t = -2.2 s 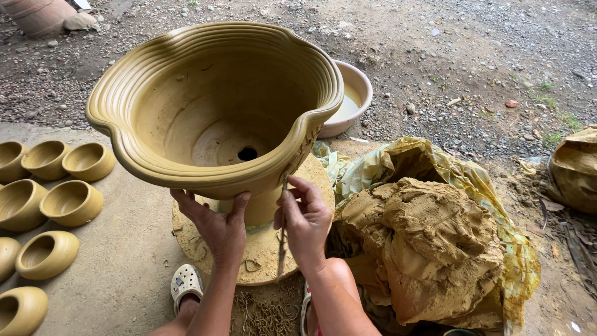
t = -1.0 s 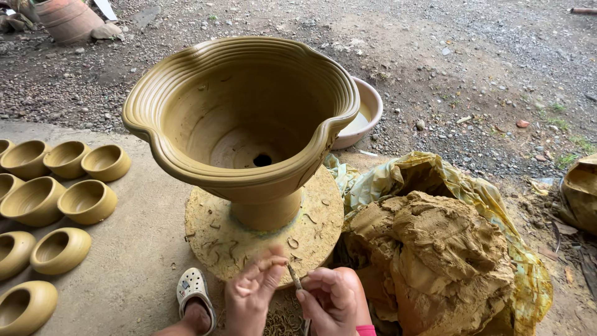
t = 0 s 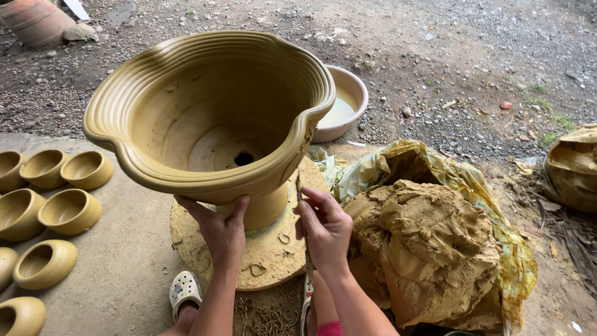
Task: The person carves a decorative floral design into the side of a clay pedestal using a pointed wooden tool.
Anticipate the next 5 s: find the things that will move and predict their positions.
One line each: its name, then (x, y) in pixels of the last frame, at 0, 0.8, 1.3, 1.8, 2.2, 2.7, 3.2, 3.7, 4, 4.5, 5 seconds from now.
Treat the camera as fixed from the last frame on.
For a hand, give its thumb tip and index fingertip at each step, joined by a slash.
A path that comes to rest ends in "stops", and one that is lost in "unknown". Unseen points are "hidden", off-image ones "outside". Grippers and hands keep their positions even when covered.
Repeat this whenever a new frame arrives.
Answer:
thin wooden carving tool: (303, 222) (287, 227) (260, 263) (291, 272) (296, 223) (283, 233) (286, 239) (288, 218) (284, 221) (287, 224) (291, 230)
left hand: (249, 199)/(173, 191) (249, 195)/(174, 190) (243, 197)/(173, 190) (199, 223)/(195, 221) (247, 200)/(179, 192) (243, 201)/(177, 194) (242, 202)/(174, 192) stops
right hand: (302, 205)/(302, 191) (287, 194)/(286, 185) (251, 221)/(247, 214) (271, 250)/(265, 243) (294, 194)/(295, 180) (281, 207)/(277, 194) (280, 212)/(279, 197) (287, 199)/(287, 184) (282, 203)/(282, 189) (286, 209)/(282, 194) (289, 211)/(286, 198)

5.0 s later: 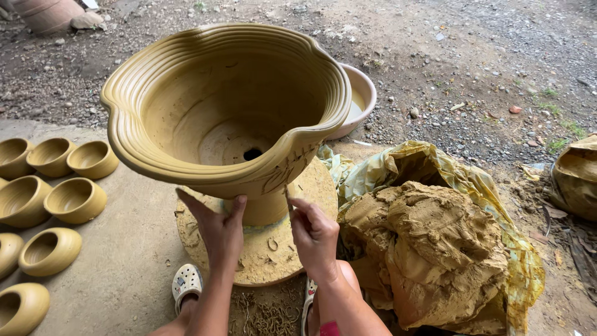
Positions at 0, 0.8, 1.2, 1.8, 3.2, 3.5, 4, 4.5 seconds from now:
thin wooden carving tool: (298, 230) (299, 227) (303, 220) (310, 218) (310, 206) (319, 203) (319, 205) (328, 194)
left hand: (246, 198)/(178, 186) (248, 197)/(179, 187) (246, 196)/(177, 182) (244, 195)/(173, 187) (240, 195)/(173, 177) (239, 197)/(173, 178) (238, 194)/(173, 175) (223, 225)/(220, 217)
right hand: (296, 210)/(294, 197) (295, 206)/(293, 195) (297, 203)/(294, 191) (305, 206)/(303, 194) (303, 198)/(298, 183) (309, 194)/(304, 181) (308, 198)/(304, 192) (302, 220)/(300, 216)

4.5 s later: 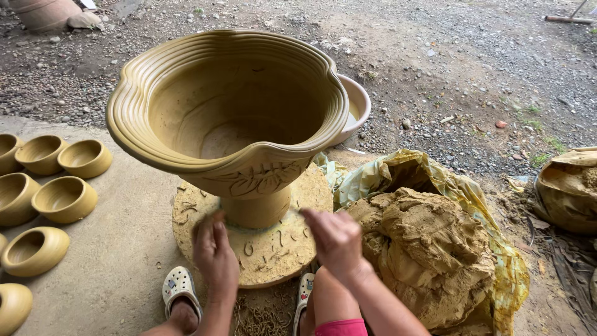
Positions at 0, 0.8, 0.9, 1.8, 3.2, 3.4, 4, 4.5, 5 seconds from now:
thin wooden carving tool: (330, 193) (347, 174) (355, 168) (311, 246) (303, 275) (303, 248) (308, 223) (354, 207) (349, 203)
left hand: (226, 221)/(222, 213) (236, 200)/(190, 177) (235, 200)/(190, 177) (260, 242)/(264, 240) (254, 306)/(221, 282) (252, 304)/(225, 282) (246, 297)/(232, 285) (254, 299)/(241, 292) (260, 300)/(246, 290)
right hand: (304, 218)/(303, 213) (334, 169)/(329, 160) (341, 163)/(336, 157) (299, 240)/(299, 239) (288, 276)/(280, 255) (287, 245)/(281, 230) (312, 214)/(311, 194) (330, 199)/(329, 188) (327, 185)/(325, 184)

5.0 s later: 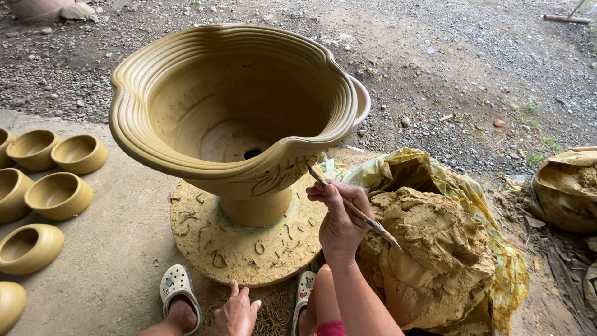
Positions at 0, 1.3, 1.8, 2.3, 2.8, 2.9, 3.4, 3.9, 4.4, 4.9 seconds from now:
thin wooden carving tool: (354, 207) (289, 271) (307, 242) (301, 231) (318, 269) (371, 240) (367, 190) (338, 239) (293, 293) (279, 305)
round clay-covered turntable: (251, 217) (251, 217) (251, 217) (251, 217) (251, 217) (251, 217) (251, 217) (255, 214) (263, 210) (257, 218)
left hand: (258, 302)/(244, 291) (245, 277)/(246, 259) (244, 278)/(248, 274) (247, 284)/(249, 274) (264, 274)/(273, 281) (257, 278)/(258, 288) (267, 296)/(240, 272) (252, 284)/(228, 267) (238, 280)/(245, 268) (233, 275)/(240, 279)
right hand: (332, 188)/(330, 187) (270, 270)/(267, 272) (288, 216)/(291, 211) (286, 203)/(288, 200) (299, 266)/(299, 265) (323, 230)/(321, 232) (346, 170)/(342, 170) (308, 229)/(311, 234) (276, 292)/(276, 285) (277, 316)/(278, 309)

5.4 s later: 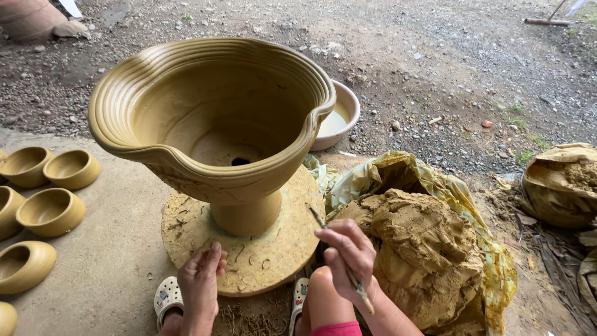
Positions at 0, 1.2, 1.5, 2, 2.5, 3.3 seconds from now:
thin wooden carving tool: (340, 259) (295, 230) (290, 235) (272, 234) stops
round clay-covered turntable: (243, 227) (232, 227) stops
left hand: (219, 246)/(221, 244) (243, 201)/(181, 188) (239, 202)/(182, 185) (234, 197)/(170, 182) stops
right hand: (323, 251)/(318, 231) (277, 204)/(283, 203) (271, 209)/(276, 209) (255, 208)/(259, 210) stops

